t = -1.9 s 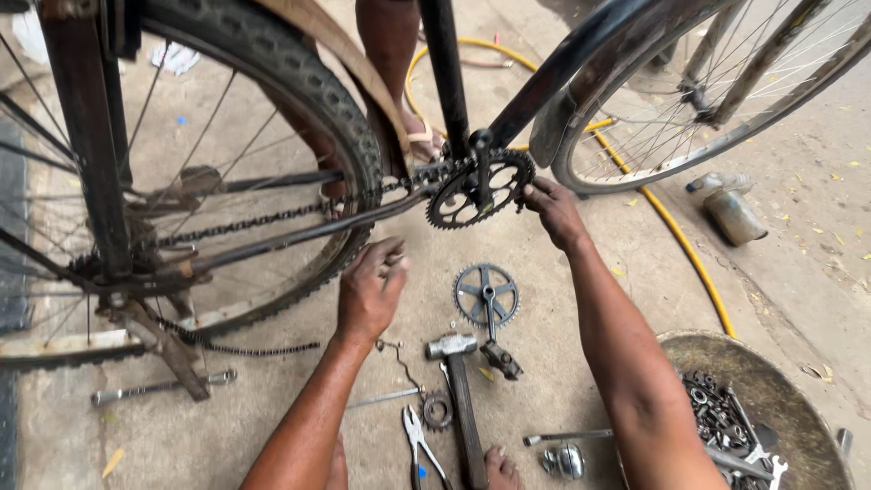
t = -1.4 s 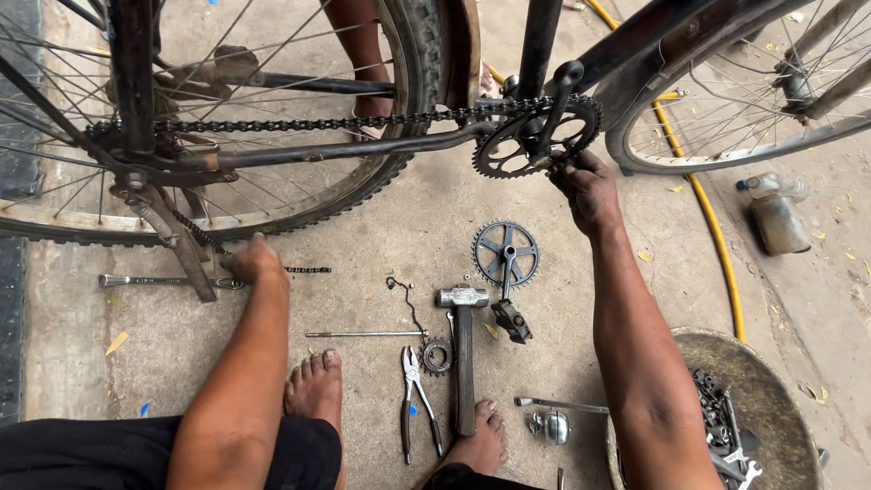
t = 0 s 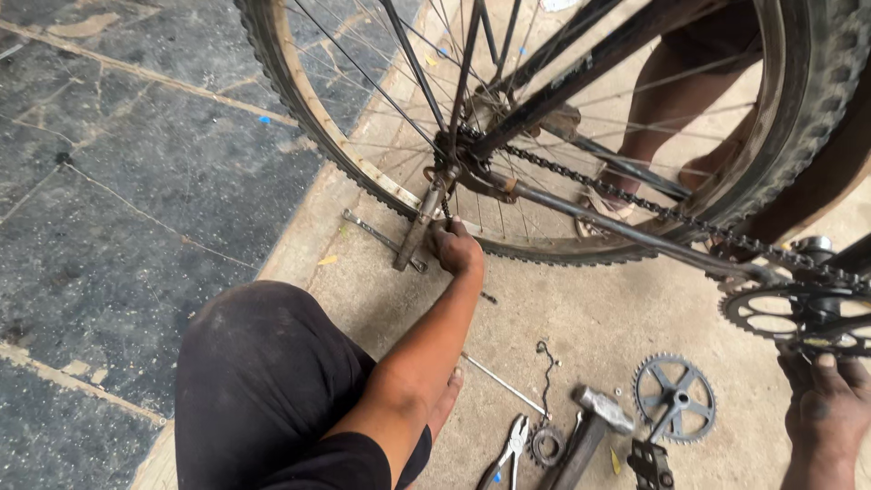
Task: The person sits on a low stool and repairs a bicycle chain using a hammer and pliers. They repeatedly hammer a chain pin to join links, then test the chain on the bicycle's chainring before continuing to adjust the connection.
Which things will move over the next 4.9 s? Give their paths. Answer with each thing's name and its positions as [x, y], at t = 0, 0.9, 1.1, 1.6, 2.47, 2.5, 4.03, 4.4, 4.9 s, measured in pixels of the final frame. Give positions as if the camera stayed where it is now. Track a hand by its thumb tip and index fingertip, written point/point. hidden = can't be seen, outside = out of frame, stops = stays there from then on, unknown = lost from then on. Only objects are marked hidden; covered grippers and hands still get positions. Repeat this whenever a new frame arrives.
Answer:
bicycle chain: [592, 184] [578, 195] [587, 198] [598, 200] [594, 200] [593, 199] [583, 202] [571, 192] [567, 194]
left hand: [454, 213]/[444, 218] [651, 319]/[656, 324] [677, 326]/[684, 324] [701, 331]/[705, 334] [718, 337]/[723, 342] [719, 337]/[725, 343] [740, 345]/[740, 353] [748, 348]/[754, 356] [756, 360]/[764, 355]
right hand: [824, 356]/[814, 348] [806, 352]/[799, 337] [797, 351]/[792, 338] [792, 352]/[785, 338] [789, 351]/[785, 336] [789, 351]/[786, 336] [787, 353]/[782, 341] [790, 352]/[786, 343] [771, 357]/[785, 348]

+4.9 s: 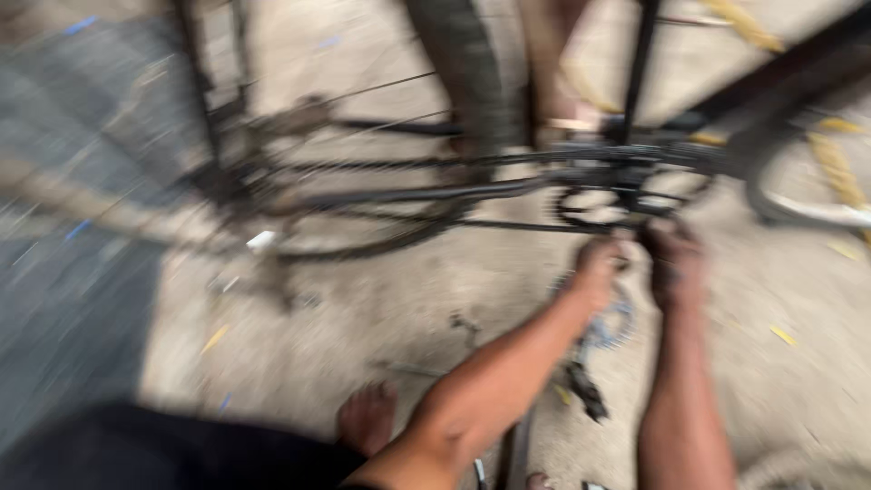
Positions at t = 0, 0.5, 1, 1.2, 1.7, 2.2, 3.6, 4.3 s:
bicycle chain: [408, 163] [445, 154] [397, 163] [402, 165] [407, 165] [411, 164] [387, 317] [359, 324]
left hand: [628, 239]/[633, 231] [638, 212]/[646, 221] [621, 230]/[618, 235] [623, 225]/[622, 236] [621, 227]/[626, 233] [620, 232]/[624, 236] [546, 369]/[553, 376] [489, 379]/[494, 390]
right hand: [643, 228]/[651, 215] [662, 215]/[652, 205] [660, 227]/[662, 214] [656, 216]/[646, 211] [652, 219]/[644, 210] [650, 219]/[642, 211] [740, 256]/[743, 236] [592, 300]/[589, 291]

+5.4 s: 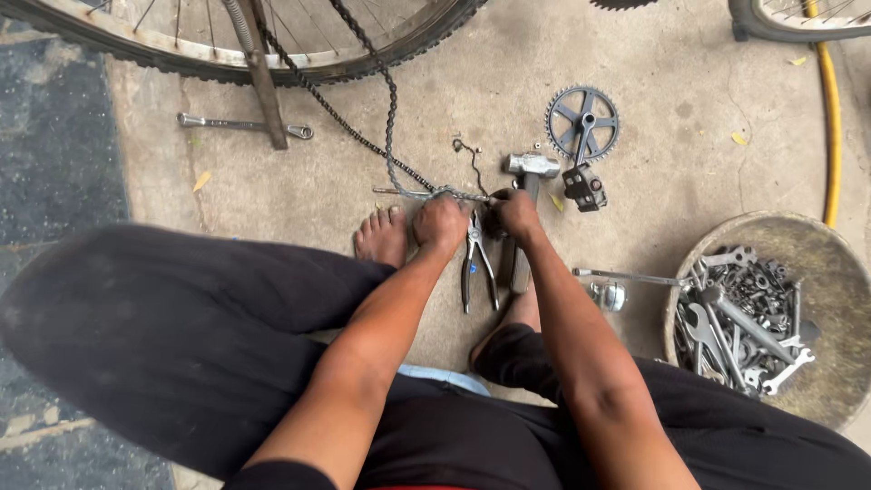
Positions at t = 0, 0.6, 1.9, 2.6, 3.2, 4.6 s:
bicycle chain: [367, 143] [348, 140] [350, 134] [355, 133] [356, 135] [388, 151]
hammer: [528, 191] [528, 191] [528, 191] [528, 191] [528, 191] [495, 140]
left hand: [473, 201]/[456, 203] [464, 161]/[463, 158] [466, 152]/[463, 155] [472, 156]/[455, 157] [467, 157]/[455, 152] [458, 146]/[449, 142]
right hand: [489, 189]/[487, 190] [478, 169]/[478, 138] [477, 172]/[486, 161] [481, 171]/[485, 173] [475, 160]/[482, 159] [517, 193]/[528, 179]

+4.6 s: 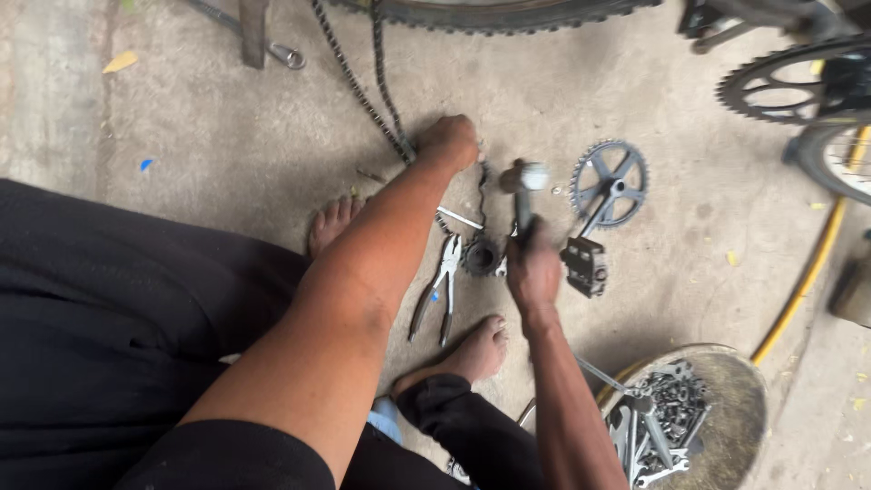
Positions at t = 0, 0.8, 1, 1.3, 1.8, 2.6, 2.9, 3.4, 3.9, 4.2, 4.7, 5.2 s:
bicycle chain: [388, 116] [388, 105] [390, 113] [391, 106] [392, 107] [400, 83] [400, 83] [415, 84] stops
hammer: [524, 201] [537, 196] [518, 216] [537, 216] [577, 213] [577, 213] [577, 213] [577, 213] [573, 205] [562, 211] [552, 219] [551, 255]
small freewheel sprocket: [480, 257] [480, 257] [480, 257] [480, 257] [493, 254] [508, 177] [514, 178] [515, 174] [509, 173] [504, 177] [496, 174] [505, 177]
left hand: [470, 147]/[462, 136] [471, 139]/[464, 130] [471, 150]/[465, 141] [468, 150]/[460, 141] [475, 150]/[477, 133] [487, 142]/[492, 140] [488, 151]/[492, 142] [493, 172]/[508, 154] [493, 173]/[505, 157] [491, 175]/[503, 159] [493, 160]/[497, 152] [492, 177]/[505, 157]
right hand: [512, 236]/[529, 226] [516, 224]/[535, 217] [505, 234]/[526, 220] [521, 232]/[534, 226] [484, 257]/[497, 256] [509, 181]/[518, 178] [509, 182]/[514, 179] [508, 177]/[514, 173] [519, 194]/[550, 191] [528, 213]/[555, 212] [534, 216]/[551, 217] [512, 220]/[555, 203]

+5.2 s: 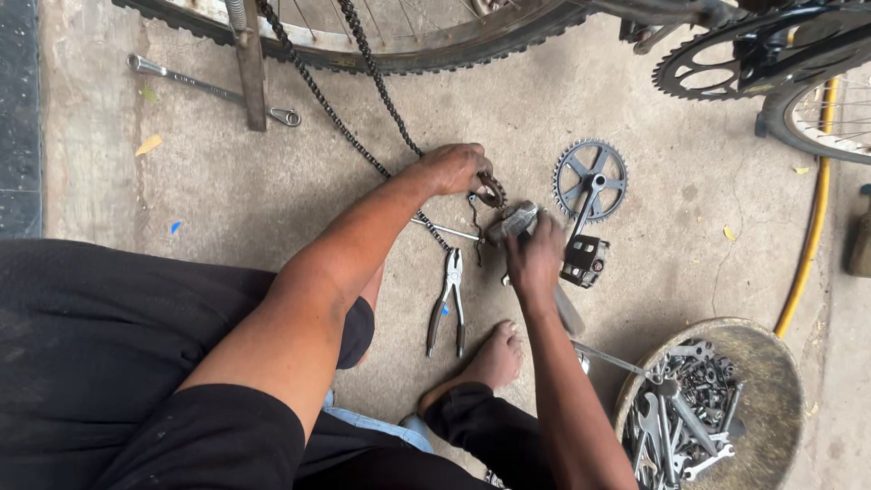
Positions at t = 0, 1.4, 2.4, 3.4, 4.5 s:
bicycle chain: [397, 120] [428, 173] [418, 186] [409, 148] [344, 134]
hammer: [524, 238] [538, 261] stops
pliers with dark handles: [449, 295] [661, 305] [670, 314] [708, 398] [513, 302]
small freewheel sprocket: [491, 189] hidden hidden [543, 206] [543, 206]
left hand: [480, 192]/[489, 172] [680, 263]/[696, 236] [645, 261]/[666, 226] [610, 232]/[639, 229] [458, 214]/[460, 207]
right hand: [504, 227]/[541, 205] [592, 330]/[619, 297] [601, 322]/[626, 302] [603, 389]/[585, 335] [500, 275]/[511, 252]

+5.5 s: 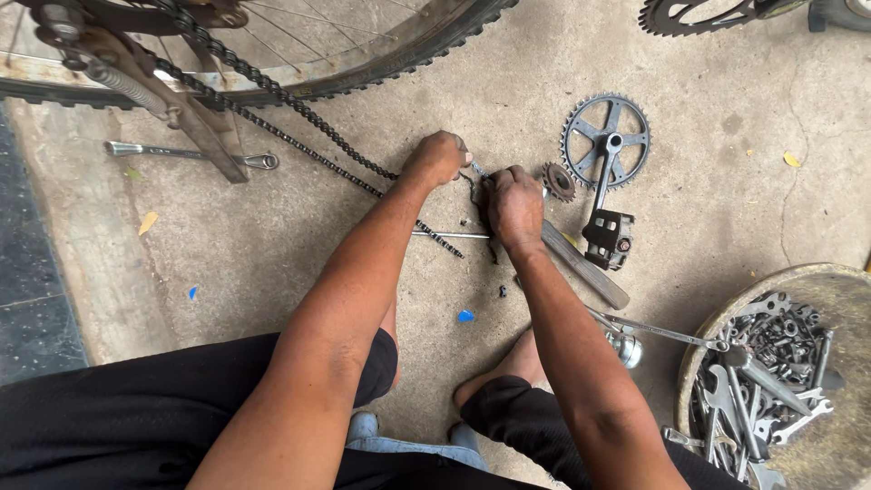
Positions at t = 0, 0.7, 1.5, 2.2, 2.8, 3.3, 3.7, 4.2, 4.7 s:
bicycle chain: [333, 139] [362, 142] [388, 152] [377, 141] [373, 144] [390, 154] [416, 117] [360, 144] [348, 144]
hammer: [558, 245] [539, 229] [530, 173] [496, 235] [483, 274] stops
small freewheel sprocket: [559, 181] [559, 181] [559, 181] [559, 181] [546, 177] [549, 173] [518, 173] [549, 185] [549, 185]
left hand: [472, 156]/[461, 157] [466, 156]/[456, 149] [463, 159]/[462, 152] [464, 151]/[459, 149] [482, 154]/[484, 151] [479, 164]/[486, 151] [475, 168]/[480, 163] [471, 182]/[480, 167] [473, 179]/[477, 169]
right hand: [492, 182]/[497, 182] [550, 256]/[573, 234] [545, 209]/[558, 202] [532, 233]/[530, 239] [531, 189]/[552, 182] [556, 164]/[548, 165] [527, 167]/[524, 166] [502, 184]/[503, 172] [482, 192]/[489, 176]

